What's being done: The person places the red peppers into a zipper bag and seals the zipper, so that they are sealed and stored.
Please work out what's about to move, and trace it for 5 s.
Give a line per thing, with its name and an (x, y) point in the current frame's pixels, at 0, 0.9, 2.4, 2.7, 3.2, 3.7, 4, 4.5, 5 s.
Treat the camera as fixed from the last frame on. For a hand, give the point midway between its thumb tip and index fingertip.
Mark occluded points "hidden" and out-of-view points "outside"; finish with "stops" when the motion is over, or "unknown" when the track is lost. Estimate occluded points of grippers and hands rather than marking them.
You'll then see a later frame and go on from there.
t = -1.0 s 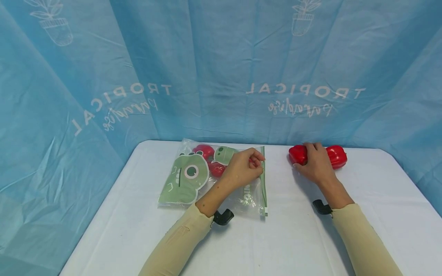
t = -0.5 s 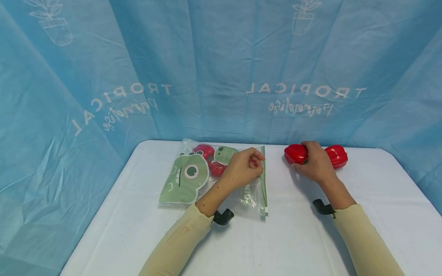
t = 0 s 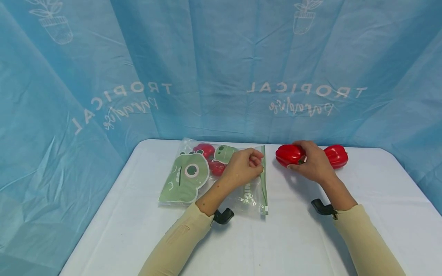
red bell pepper: (289, 155) (276, 162) hidden hidden hidden hidden hidden hidden hidden
right hand: (287, 156) (273, 162) (256, 164) (255, 163) (253, 167) (269, 157) (286, 152) (313, 147) (325, 156)

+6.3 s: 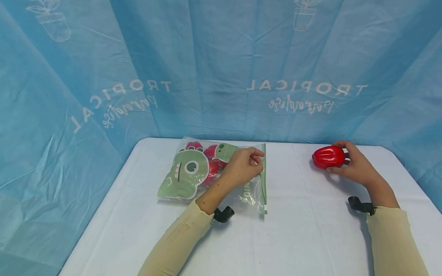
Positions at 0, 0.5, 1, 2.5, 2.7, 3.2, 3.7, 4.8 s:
red bell pepper: (329, 157) (318, 158) (302, 161) (268, 164) (267, 163) (262, 164) hidden (234, 179)
right hand: (324, 158) (315, 159) (299, 163) (262, 163) (261, 163) (259, 165) (255, 167) (252, 179)

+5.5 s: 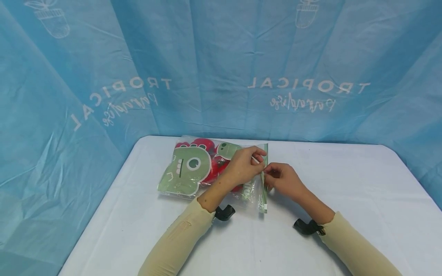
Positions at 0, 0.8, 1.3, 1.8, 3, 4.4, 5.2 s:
left hand: (259, 159) (262, 163) (264, 163) (271, 182) (250, 199) (250, 196) (255, 200)
right hand: (257, 176) (261, 196) (257, 199) (260, 191) (259, 191) (256, 203) (262, 186)

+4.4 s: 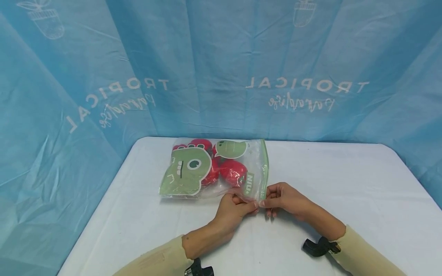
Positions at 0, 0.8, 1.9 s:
red bell pepper: (233, 172) (235, 172) (246, 176)
clear zipper bag with green monster print: (216, 170) (217, 171) (227, 174)
left hand: (249, 196) (254, 201) (264, 205)
right hand: (255, 204) (261, 187) (268, 145)

